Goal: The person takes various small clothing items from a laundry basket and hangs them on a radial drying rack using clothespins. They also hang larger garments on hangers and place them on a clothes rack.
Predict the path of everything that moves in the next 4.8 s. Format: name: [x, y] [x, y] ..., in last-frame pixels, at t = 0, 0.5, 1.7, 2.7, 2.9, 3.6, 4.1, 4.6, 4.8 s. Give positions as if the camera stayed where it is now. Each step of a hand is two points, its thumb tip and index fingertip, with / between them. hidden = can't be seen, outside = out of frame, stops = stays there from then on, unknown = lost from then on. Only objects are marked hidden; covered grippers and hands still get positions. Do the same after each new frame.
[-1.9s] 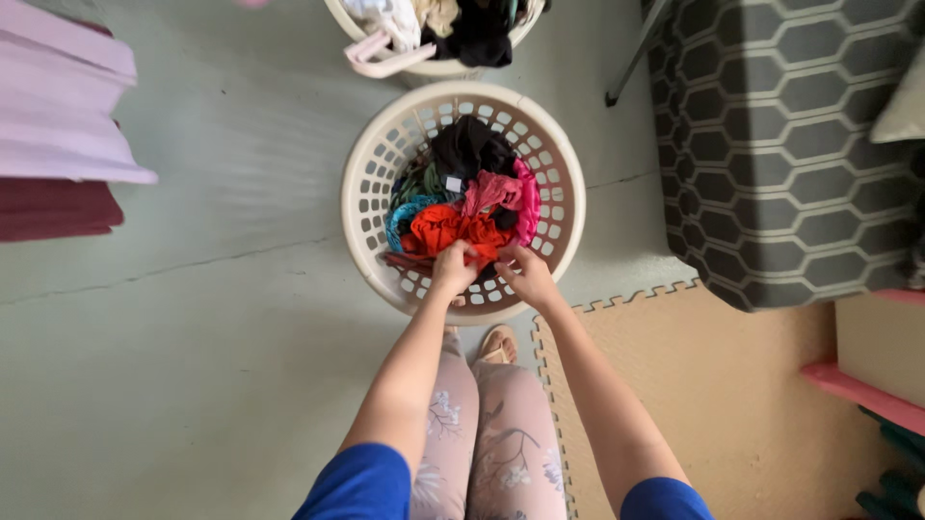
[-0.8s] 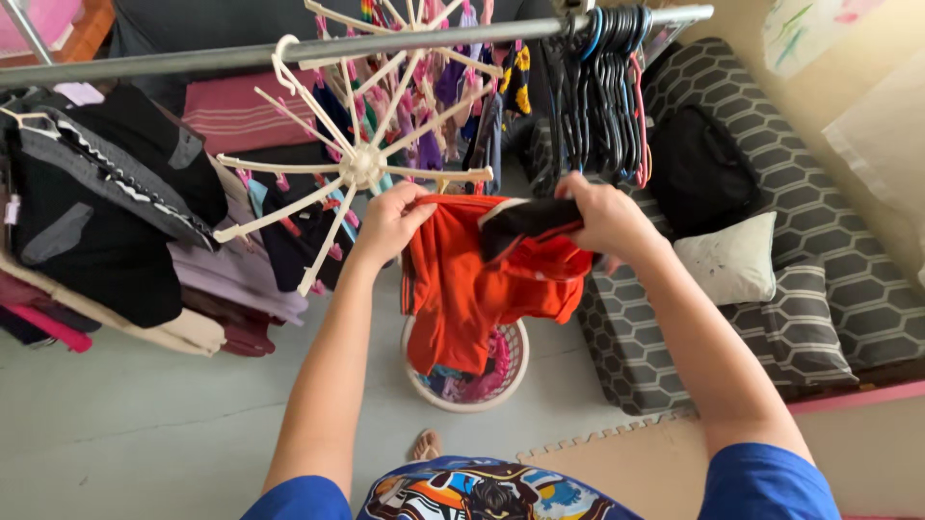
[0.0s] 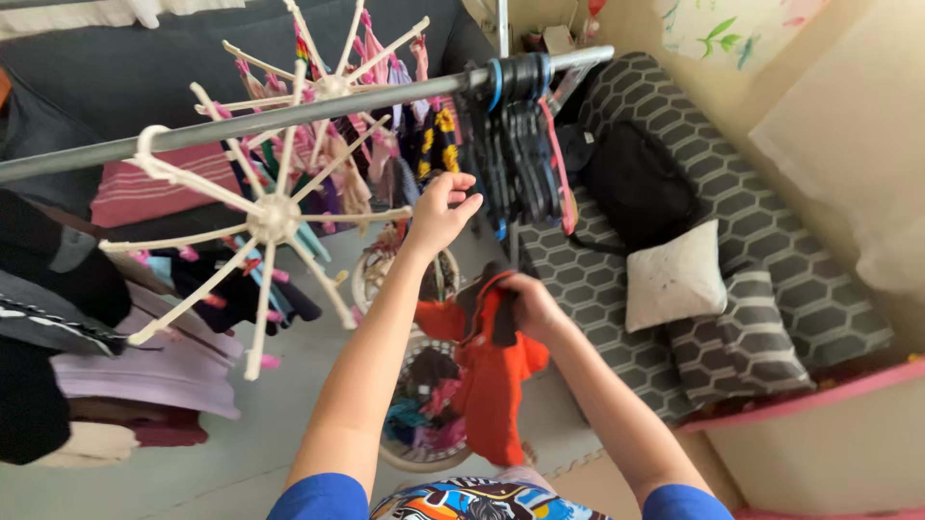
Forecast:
orange polo shirt: [491, 361] [501, 370] [431, 304] [277, 375] [259, 387] [196, 446] [232, 409] [221, 341] [212, 284]
black plastic hanger: hidden [468, 170] [95, 434] [99, 324] [107, 338] outside outside [7, 213] outside
left hand: [478, 199]/[468, 183] [466, 170]/[450, 159] [151, 423]/[158, 386] [41, 407]/[48, 391] [52, 402]/[51, 398] outside outside outside outside
right hand: [504, 279]/[485, 279] [513, 298]/[498, 302] [308, 292]/[317, 270] [222, 208]/[219, 221] [201, 227]/[197, 237] [31, 317]/outside [66, 273]/[67, 266] [99, 210]/[93, 191] [137, 234]/[127, 198]

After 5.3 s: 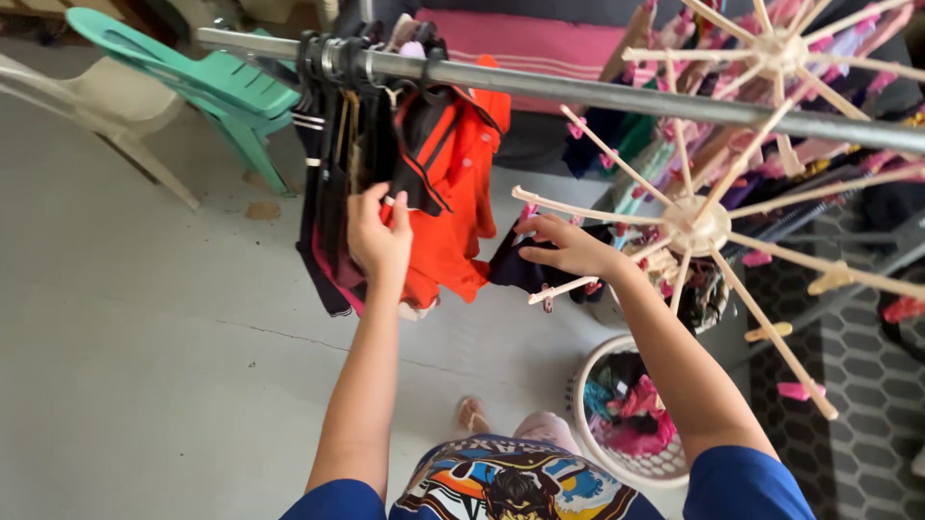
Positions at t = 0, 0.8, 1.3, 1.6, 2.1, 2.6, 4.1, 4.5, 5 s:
orange polo shirt: [448, 195] [429, 195] stops
pink rabbit-print shirt: [600, 394] [600, 394] [600, 394] [600, 394] [601, 395] [693, 415] [694, 323] [679, 336] [720, 298]
left hand: [405, 195]/[390, 188] [675, 261]/[665, 204] [737, 362]/[744, 350] [602, 404]/[597, 397] [613, 409]/[609, 397] [707, 424]/[710, 397] [614, 276]/[624, 258] [547, 213]/[555, 200] [604, 205]/[640, 203]
right hand: [525, 254]/[517, 232] [660, 280]/[725, 240] [751, 393]/[803, 375] [657, 422]/[661, 411] [633, 427]/[632, 421] [687, 427]/[694, 393] [672, 290]/[665, 273] [793, 291]/[778, 273] [825, 300]/[811, 280]

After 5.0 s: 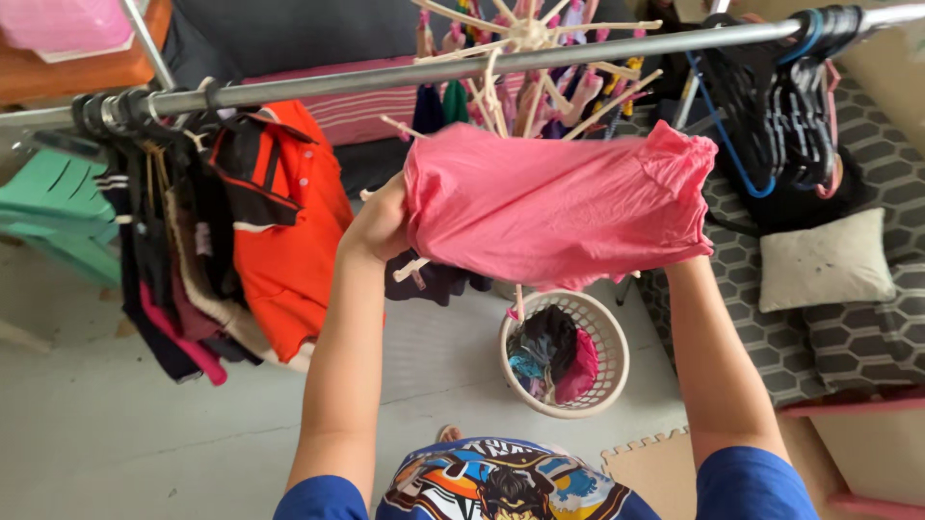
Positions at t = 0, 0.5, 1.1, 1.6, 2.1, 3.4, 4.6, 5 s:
pink rabbit-print shirt: [556, 205] [470, 150] [512, 182] [564, 184] [607, 201] [709, 192] [548, 265] [554, 270]
cream radial clothespin rack: [513, 137] [513, 137] [513, 137] [513, 137] [513, 137] [513, 137] [460, 127] [467, 131]
left hand: [419, 163]/[454, 151] [510, 122]/[502, 48] [433, 95]/[411, 72] [418, 155]/[407, 144] [489, 118]/[479, 121] [610, 283]/[597, 266] [591, 177]/[587, 164] [597, 177]/[592, 158]
right hand: [627, 173]/[615, 162] [564, 258]/[565, 251] [591, 173]/[598, 158] [734, 118]/[720, 122] [824, 154]/[829, 172] [817, 100]/[782, 115] [578, 214]/[572, 218] [588, 202]/[581, 208]

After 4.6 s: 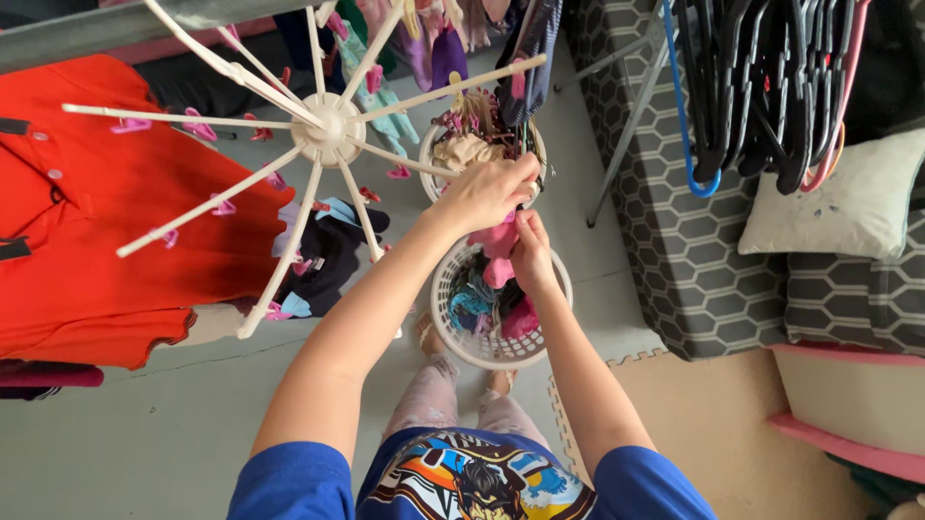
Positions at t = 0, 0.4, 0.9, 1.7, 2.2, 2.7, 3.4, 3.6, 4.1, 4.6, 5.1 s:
pink rabbit-print shirt: [499, 248] [503, 257] [444, 261] stops
blue-gray T-shirt: hidden hidden hidden [499, 273] [499, 273] [504, 285] [529, 295] [550, 361] outside outside outside
cream radial clothespin rack: [328, 129] [341, 133] [356, 151] stops
left hand: [529, 191]/[524, 174] [534, 195]/[528, 173] [525, 252]/[529, 200] [481, 310]/[475, 305] [482, 290]/[479, 285] [493, 313]/[491, 305] [497, 310]/[483, 310] [525, 345]/[516, 340] [459, 389]/[487, 403] [647, 449]/[687, 464] [533, 293]/[557, 284]
right hand: [522, 216]/[515, 220] [534, 208]/[523, 215] [536, 234]/[530, 219] [514, 323]/[510, 324] [522, 324]/[517, 323] [514, 329]/[508, 327] [523, 330]/[525, 324] [502, 350]/[524, 325] [617, 354]/[605, 338] [627, 368]/[598, 352] [642, 349]/[659, 337]

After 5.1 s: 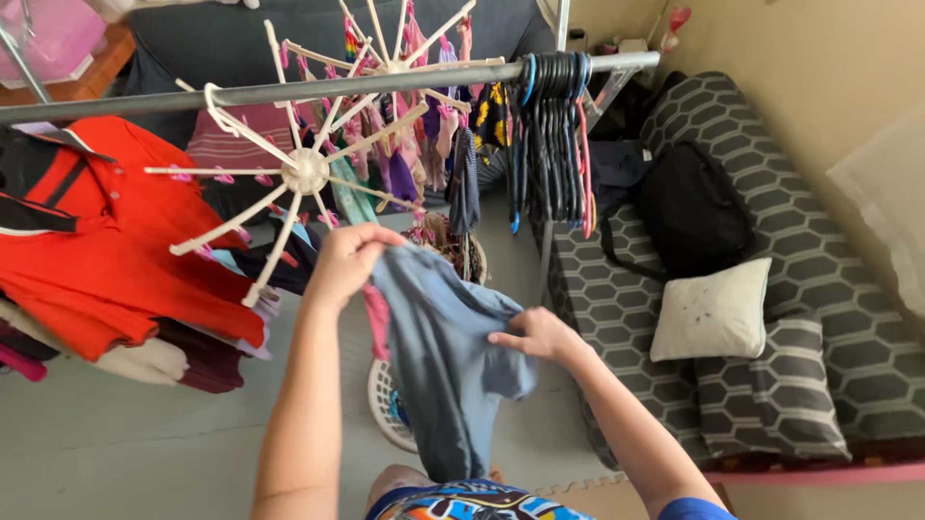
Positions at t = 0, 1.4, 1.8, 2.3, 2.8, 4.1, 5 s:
blue-gray T-shirt: [448, 354] [481, 349] [436, 311] [319, 339] [217, 382] outside outside
black plastic hanger: hidden [451, 169] [360, 285] [279, 315] [230, 344] [35, 408] [38, 268]
left hand: [386, 244]/[402, 241] [433, 200]/[429, 190] [345, 294]/[349, 292] [270, 317]/[287, 305] [194, 374]/[208, 352] [38, 417]/[45, 404] [42, 275]/[54, 270]
right hand: [498, 337]/[517, 335] [514, 290]/[529, 274] [455, 286]/[448, 265] [413, 240]/[408, 222] [395, 227]/[373, 214] [181, 311]/[182, 312] [71, 393]/[61, 375]

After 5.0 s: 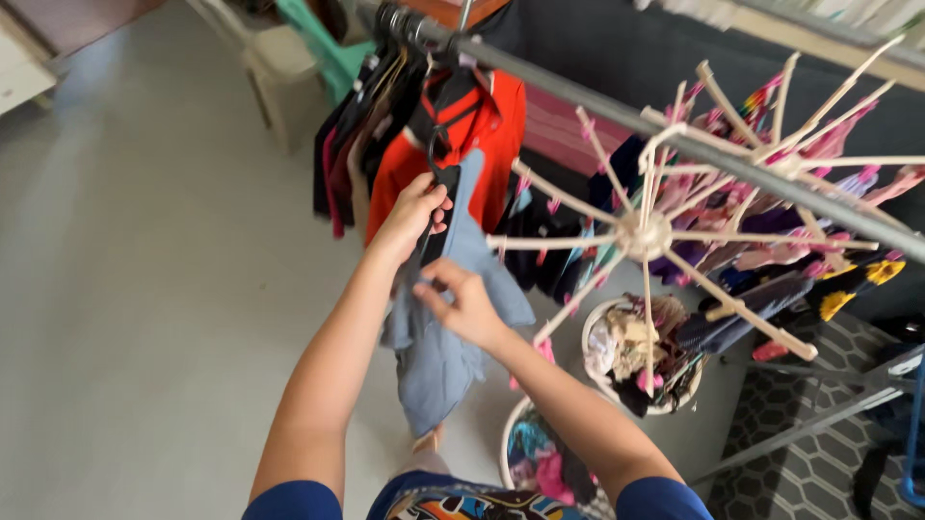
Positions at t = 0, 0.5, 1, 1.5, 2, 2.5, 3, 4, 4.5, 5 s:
blue-gray T-shirt: [451, 311] [475, 205] [474, 248] stops
small black garment: [575, 474] [575, 474] [575, 474] [575, 474] [575, 474] [590, 428] [676, 436] outside [504, 408] [439, 361]
black plastic hanger: [442, 181] [465, 112] hidden hidden hidden hidden hidden [483, 175] stops
left hand: [443, 188]/[448, 187] [474, 138]/[474, 136] [662, 336]/[669, 323] [708, 415]/[713, 414] [578, 464]/[575, 455] [560, 459]/[553, 451] [604, 452]/[603, 451] [554, 429]/[554, 411] [476, 393]/[481, 363] [512, 253]/[527, 221]
right hand: [417, 293]/[422, 276] [573, 267]/[572, 252] [757, 425]/[750, 413] [699, 491]/[690, 487] [608, 482]/[603, 478] [595, 487]/[589, 482] [618, 493]/[613, 487] [682, 436]/[691, 439] [565, 300]/[520, 287] [426, 358]/[411, 345]

